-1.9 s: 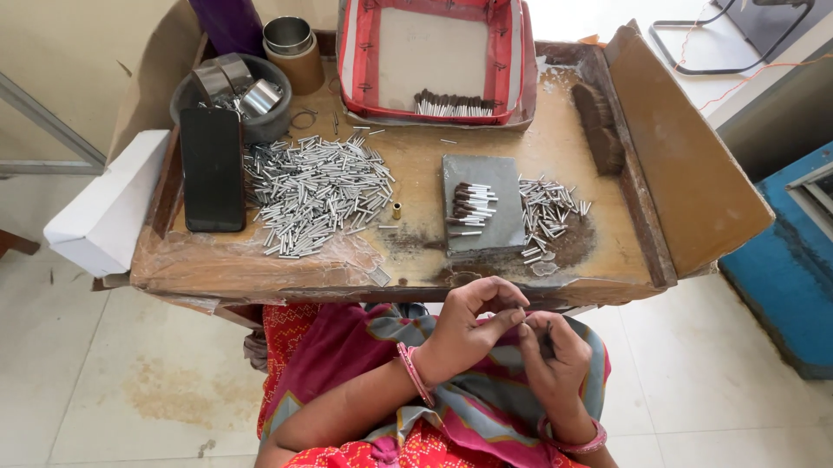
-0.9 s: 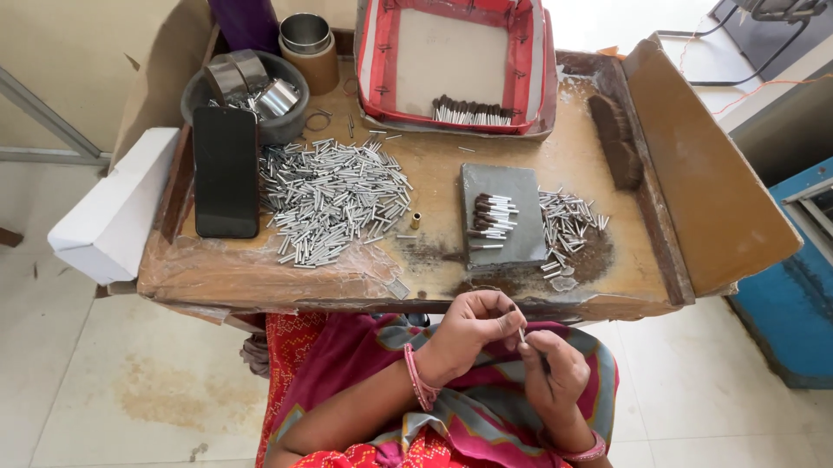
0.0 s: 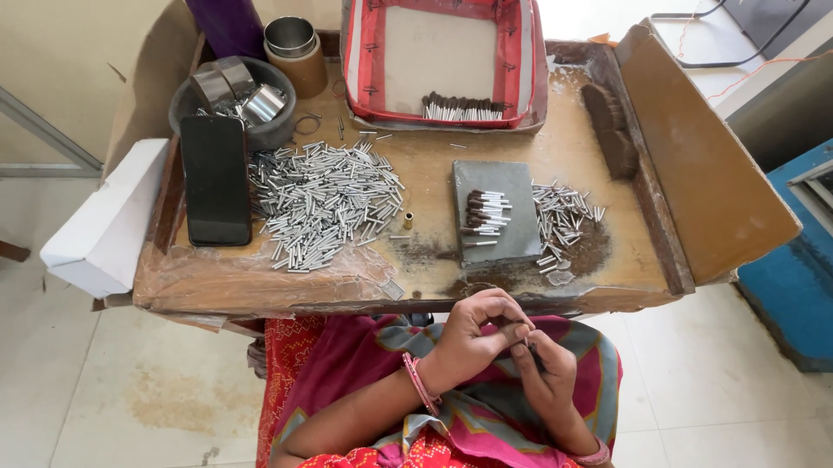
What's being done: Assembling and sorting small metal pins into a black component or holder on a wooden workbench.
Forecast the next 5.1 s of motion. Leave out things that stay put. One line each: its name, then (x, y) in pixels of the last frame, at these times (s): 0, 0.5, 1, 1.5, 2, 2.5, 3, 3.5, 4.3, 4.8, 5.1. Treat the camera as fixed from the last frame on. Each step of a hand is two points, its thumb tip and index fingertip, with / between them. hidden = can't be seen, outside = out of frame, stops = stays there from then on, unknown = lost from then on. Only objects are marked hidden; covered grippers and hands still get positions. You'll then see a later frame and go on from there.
thin black stick tool: (536, 360) (537, 361) (537, 359) (535, 357) (553, 360) (559, 367) hidden hidden hidden (573, 320) (576, 332)
small silver metal ferrule: (526, 339) (525, 339) (528, 340) (528, 339) (510, 320) (491, 300) (470, 279) hidden hidden hidden hidden
small silver metal ferrule: hidden hidden hidden hidden hidden hidden hidden hidden (550, 271) (548, 297) (544, 317)
left hand: (525, 330)/(526, 328) (522, 328)/(520, 326) (523, 330)/(521, 328) (525, 328)/(524, 326) (527, 331)/(522, 329) (532, 343)/(533, 338) (437, 268)/(437, 267) (457, 276)/(452, 271) (478, 267)/(478, 261) (543, 306)/(534, 279) (537, 310)/(531, 309)
right hand: (517, 344)/(517, 342) (517, 347)/(512, 346) (518, 343)/(514, 348) (513, 341)/(510, 333) (530, 349)/(527, 341) (535, 352)/(538, 349) (485, 287)/(489, 278) (533, 261)/(525, 242) (558, 280)/(559, 271) (547, 306)/(552, 303) (553, 315)/(557, 311)

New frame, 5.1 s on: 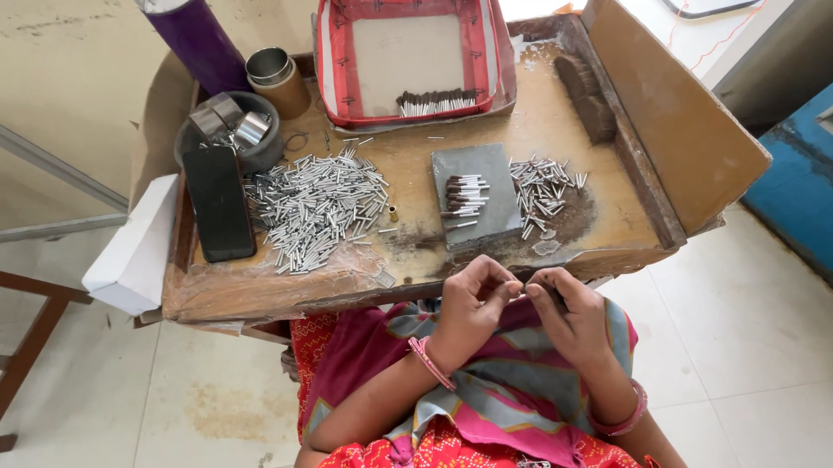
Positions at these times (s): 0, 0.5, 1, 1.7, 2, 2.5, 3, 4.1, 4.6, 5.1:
thin black stick tool: (557, 300) (556, 321) (539, 338) (547, 335) (544, 339) (539, 336) (529, 337) hidden hidden hidden
small silver metal ferrule: (523, 290) (523, 299) (520, 302) (515, 306) (515, 316) (513, 313) hidden (466, 214) (468, 212) hidden
left hand: (514, 283)/(509, 284) (520, 306)/(521, 299) (502, 288)/(498, 289) (507, 303)/(506, 300) (505, 311)/(507, 307) (503, 310)/(500, 302) (498, 318)/(491, 312) (460, 232)/(460, 222) (461, 231)/(460, 222) (460, 232)/(459, 210)
right hand: (533, 286)/(536, 282) (531, 308)/(528, 305) (517, 308)/(508, 286) (524, 319)/(519, 303) (518, 320)/(522, 320) (515, 317)/(516, 315) (501, 319)/(506, 315) (476, 221)/(471, 211) (478, 218)/(476, 209) (480, 220)/(480, 208)

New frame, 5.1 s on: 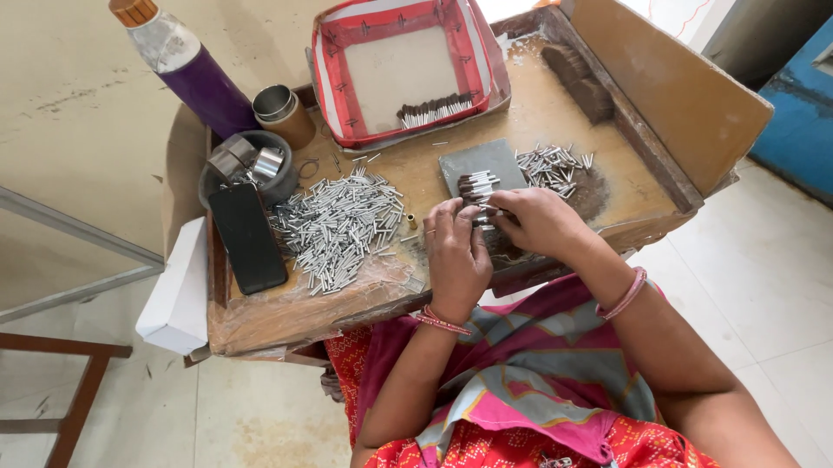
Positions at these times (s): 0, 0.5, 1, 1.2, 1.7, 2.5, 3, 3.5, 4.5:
thin black stick tool: hidden hidden hidden hidden hidden (505, 187) (506, 185) (500, 182) (496, 167)
right hand: (495, 215)/(494, 204) (494, 198)/(495, 189) (493, 193)/(494, 185) (495, 201)/(497, 197) (496, 197)/(489, 183) (494, 189)/(486, 178) (493, 204)/(492, 196) (488, 187)/(487, 176) (485, 176)/(482, 166)

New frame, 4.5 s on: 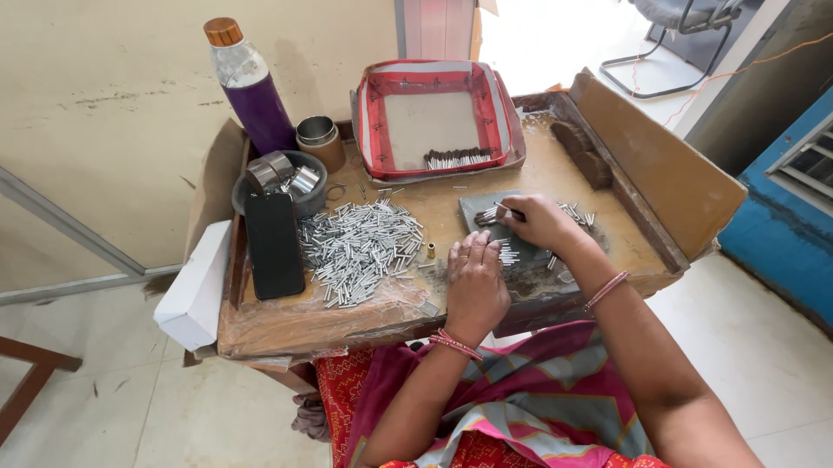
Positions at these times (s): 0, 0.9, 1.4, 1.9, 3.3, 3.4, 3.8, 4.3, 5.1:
thin black stick tool: (514, 213) (549, 225) (568, 237) (587, 249) hidden hidden hidden (582, 340) (583, 349)
small silver metal ferrule: hidden hidden (563, 252) (570, 233) (557, 282) (551, 286) (554, 299) (558, 315) (559, 321)
left hand: (498, 267)/(497, 243) (503, 263)/(490, 236) (504, 248)/(494, 222) (562, 233)/(555, 223) (548, 277)/(548, 276) (544, 277)/(542, 276) (541, 298)/(539, 296) (550, 314)/(551, 308) (556, 323)/(548, 317)
right hand: (504, 220)/(502, 212) (532, 230)/(528, 218) (562, 256)/(563, 248) (572, 237)/(578, 234) (574, 297)/(567, 278) (573, 307)/(560, 279) (556, 317)/(546, 287) (562, 325)/(564, 317) (559, 332)/(561, 324)

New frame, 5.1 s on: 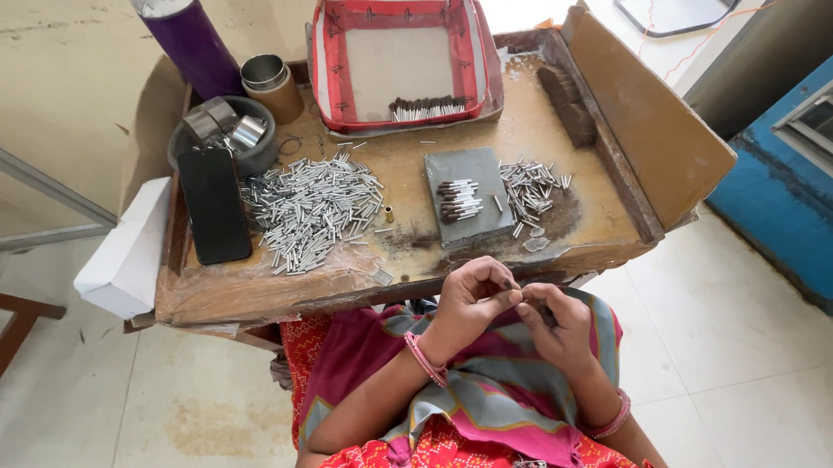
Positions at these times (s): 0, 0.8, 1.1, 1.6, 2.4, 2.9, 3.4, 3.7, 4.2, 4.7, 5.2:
thin black stick tool: (547, 316) (551, 231) (552, 199) (587, 214) stops
bunch of metal ferrules with brown bristles: (458, 200) (458, 200) (458, 200) (464, 199) (468, 216) hidden hidden hidden (498, 333) (502, 328) (490, 348)
left hand: (516, 294)/(508, 289) (504, 286)/(500, 281) (456, 220)/(455, 202) (452, 158)/(456, 160) (490, 254)/(463, 163) (483, 224)/(479, 201) (511, 317)/(497, 314) (510, 322)/(495, 321) (513, 329)/(500, 329) (521, 326)/(510, 305) (512, 360)/(504, 345)
right hand: (520, 303)/(522, 294) (553, 269)/(541, 281) (542, 199)/(546, 194) (489, 156)/(487, 134) (467, 168)/(477, 146) (486, 201)/(487, 172) (486, 373)/(483, 315) (504, 376)/(500, 318) (520, 332)/(525, 328) (514, 330)/(519, 325) (541, 319)/(541, 335)

